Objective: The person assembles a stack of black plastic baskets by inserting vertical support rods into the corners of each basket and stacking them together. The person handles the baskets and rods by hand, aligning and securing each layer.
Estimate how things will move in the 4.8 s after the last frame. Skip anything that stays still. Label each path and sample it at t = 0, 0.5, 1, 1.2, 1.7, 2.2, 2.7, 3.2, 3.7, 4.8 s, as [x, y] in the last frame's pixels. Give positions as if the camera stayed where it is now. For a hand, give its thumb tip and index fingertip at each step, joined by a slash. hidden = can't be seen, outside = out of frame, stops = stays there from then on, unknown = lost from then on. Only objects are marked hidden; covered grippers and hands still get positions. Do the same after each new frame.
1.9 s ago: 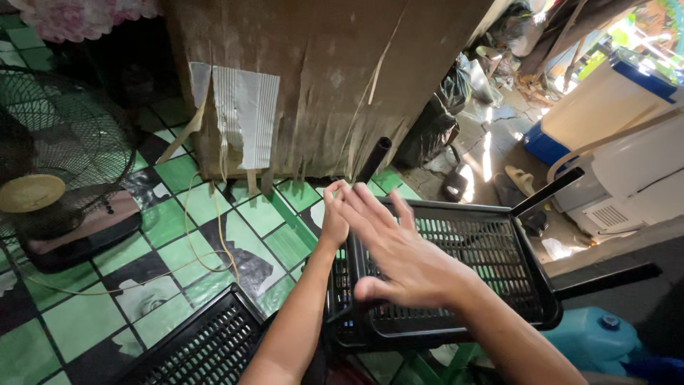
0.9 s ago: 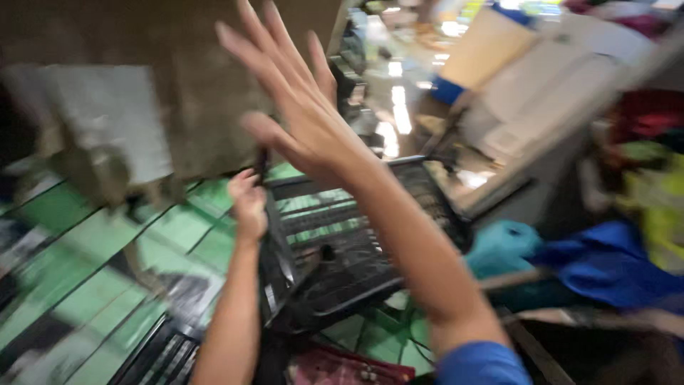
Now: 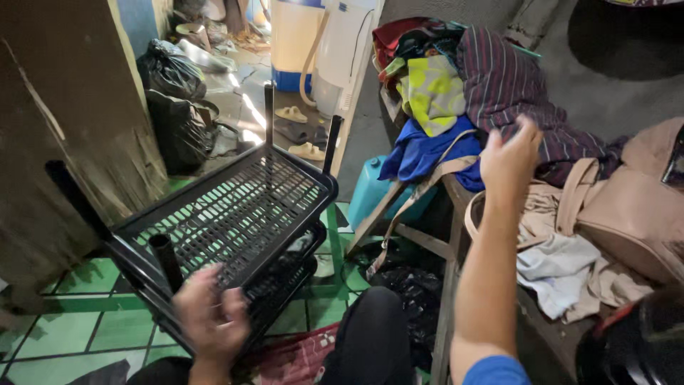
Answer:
small white cloth: [556, 269] [556, 269] [556, 269] [556, 269] [530, 223] [331, 225] [241, 246] [231, 224] [161, 182] [231, 214]
left hand: [235, 288]/[209, 269] [269, 278]/[251, 249] [250, 280]/[251, 256] [252, 279]/[251, 258] [251, 280]/[250, 258] [327, 245]/[306, 195] [246, 236]/[253, 217] [216, 234]/[223, 206] [144, 206]/[133, 196] [223, 214]/[214, 193]
right hand: [493, 129]/[523, 114] [468, 147]/[507, 123] [538, 201]/[546, 193] [533, 212]/[538, 210] [539, 178]/[545, 181] [334, 213]/[342, 214] [260, 277]/[250, 255] [254, 239]/[226, 206] [177, 234]/[159, 197] [261, 231]/[257, 199]

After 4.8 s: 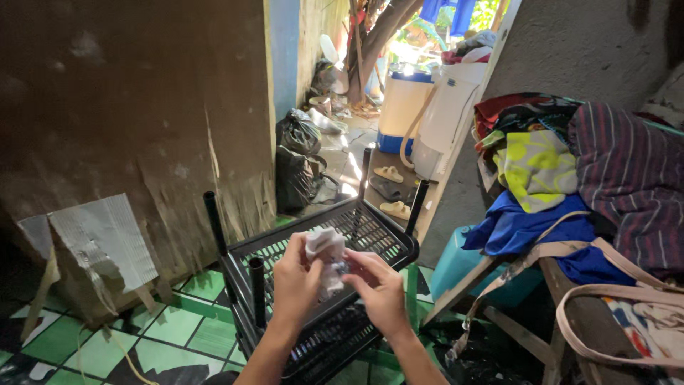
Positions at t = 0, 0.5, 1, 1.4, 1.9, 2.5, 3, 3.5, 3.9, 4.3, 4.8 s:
black plastic basket rack with upright rods: [321, 273] [321, 273] [321, 273] [321, 273] [321, 273] [309, 272] [310, 274] [312, 280] [311, 276] [314, 269] [335, 268]
small white cloth: [326, 257] [364, 270] [338, 252] [324, 256] [331, 271] [230, 248] [235, 268] [238, 252] [262, 252] [347, 322] [385, 308]
left hand: [319, 256]/[316, 238] [363, 269]/[337, 253] [338, 253]/[314, 226] [323, 260]/[312, 234] [328, 279]/[327, 257] [269, 274]/[265, 274] [269, 274]/[267, 276] [274, 280]/[271, 282] [272, 292]/[267, 292] [271, 287]/[268, 289] [335, 311]/[325, 306]
right hand: [345, 277]/[347, 250] [377, 294]/[385, 266] [634, 377]/[647, 372] [592, 334]/[583, 308] [356, 267]/[347, 234] [217, 240]/[231, 242] [213, 250]/[225, 252] [231, 231]/[239, 237] [273, 225]/[266, 228] [335, 293]/[341, 297] [376, 285]/[380, 289]

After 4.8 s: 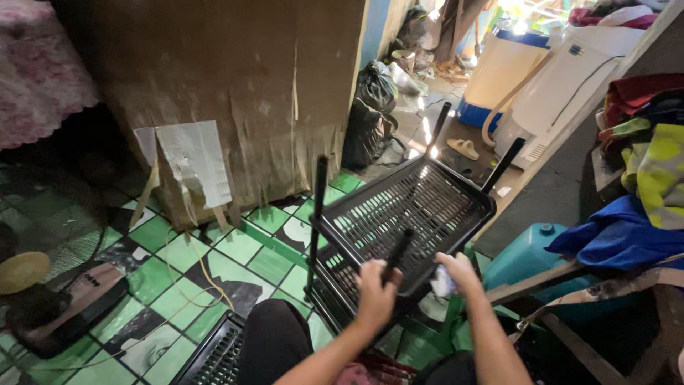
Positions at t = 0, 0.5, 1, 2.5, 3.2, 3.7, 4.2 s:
black plastic basket rack with upright rods: [401, 230] [416, 232] [412, 233] [413, 235] [397, 221] [383, 220] [340, 229]
small white cloth: [444, 281] [498, 220] [337, 184] [460, 282] [418, 273] [431, 261] [357, 302]
left hand: [398, 273]/[387, 266] [351, 221]/[323, 207] [350, 211]/[344, 220] [392, 260]/[355, 250] [349, 266]/[314, 243] [301, 224]/[289, 211] [247, 201]/[229, 189]
right hand: [439, 256]/[441, 260] [520, 188]/[516, 188] [313, 150]/[329, 154] [451, 253]/[450, 261] [419, 236]/[419, 256] [440, 237]/[437, 242] [369, 270]/[362, 285]

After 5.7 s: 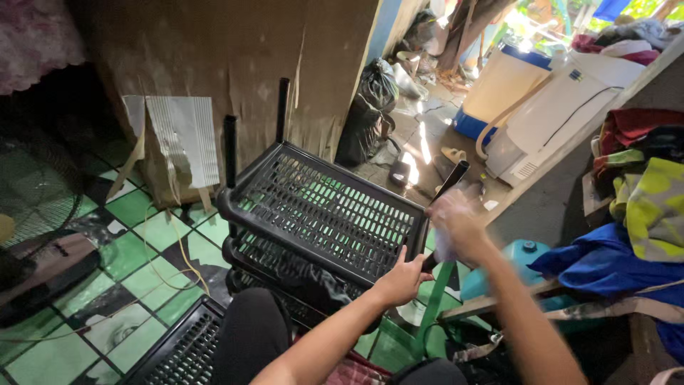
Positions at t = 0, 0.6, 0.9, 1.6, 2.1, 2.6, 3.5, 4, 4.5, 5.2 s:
black plastic basket rack with upright rods: [326, 222] [323, 230] [327, 232] [329, 233] [329, 238] [332, 234] [332, 223] [329, 238] [332, 247] [332, 247]
small white cloth: [445, 230] [422, 265] [413, 304] [460, 196] [474, 181] [466, 200] [558, 183] hidden hidden hidden
single black plastic basket tray: [187, 348] [187, 348] [187, 348] [187, 348] [187, 348] [187, 348] [187, 348] [187, 348] [187, 348] outside
left hand: [429, 278]/[429, 267] [350, 283]/[334, 271] [340, 289]/[324, 272] [342, 289]/[327, 269] [341, 294]/[323, 275] [344, 294]/[324, 278] [342, 285]/[326, 272] [347, 286]/[330, 272] [258, 318]/[235, 282] outside
right hand: [459, 205]/[461, 191] [415, 243]/[415, 252] [417, 264]/[415, 283] [464, 175]/[463, 176] [477, 166]/[477, 161] [470, 174]/[476, 168] [574, 152]/[613, 142] unknown

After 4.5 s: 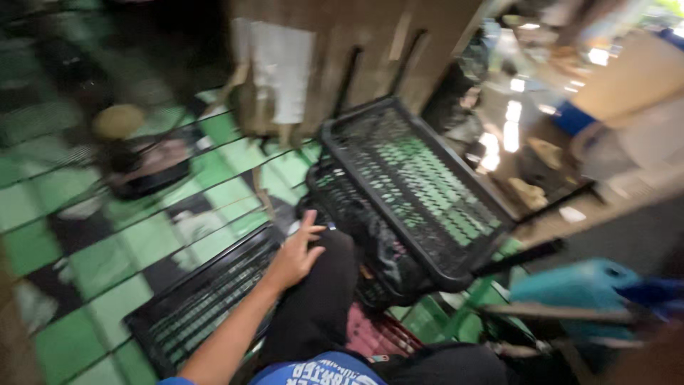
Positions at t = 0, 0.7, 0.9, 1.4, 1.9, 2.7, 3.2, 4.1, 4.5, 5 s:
black plastic basket rack with upright rods: [411, 203] [411, 203] [411, 203] [411, 203] [422, 203] [440, 225] stops
single black plastic basket tray: [203, 305] [218, 318] [217, 315] [193, 261] [166, 143] [462, 134] [569, 162] [581, 109] [577, 111] [563, 116]
left hand: [317, 249]/[305, 211] [171, 361]/[149, 379] [179, 356]/[168, 374] [119, 300]/[113, 293] [51, 242]/[55, 220] [300, 113]/[315, 105] [400, 90]/[404, 98] [406, 14]/[408, 32] [404, 22]/[407, 35] [399, 32]/[402, 46]
right hand: [553, 143]/[577, 102] [287, 282]/[296, 280] [289, 280]/[294, 277] [348, 254]/[351, 239] [442, 261]/[436, 239] [550, 299]/[590, 299] outside outside outside outside

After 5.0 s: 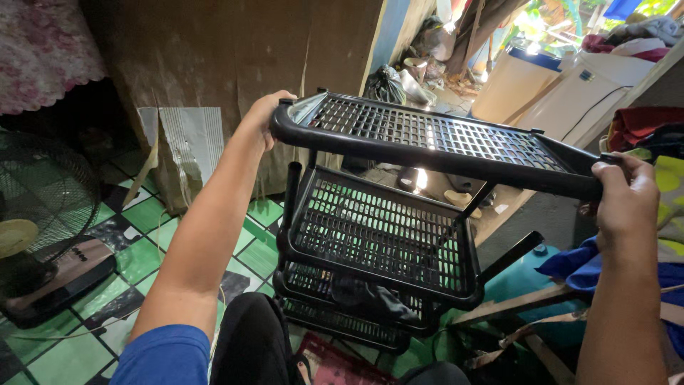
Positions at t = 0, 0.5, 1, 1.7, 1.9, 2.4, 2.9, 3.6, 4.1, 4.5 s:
black plastic basket rack with upright rods: [374, 248] [374, 248] [374, 248] [374, 248] [374, 248] [374, 248] [374, 248] [376, 256] [377, 241] [394, 246]
single black plastic basket tray: [438, 139] [430, 149] [427, 159] [418, 162] [421, 166] [422, 163] [412, 163] [411, 169] [404, 154] [431, 165]
left hand: [293, 95]/[300, 106] [300, 115]/[303, 111] [300, 131]/[306, 155] [302, 142]/[311, 129] [305, 145]/[315, 133] [304, 145]/[316, 136] [299, 145]/[311, 137] [274, 197]/[300, 208] [299, 224]/[307, 227] [357, 253]/[360, 253]
right hand: [603, 166]/[615, 156] [582, 179]/[597, 165] [568, 201]/[584, 191] [553, 210]/[563, 207] [549, 218]/[558, 217] [567, 202]/[570, 196] [551, 209]/[553, 204] [445, 303]/[459, 313] [442, 247]/[433, 251] [452, 254]/[454, 256]

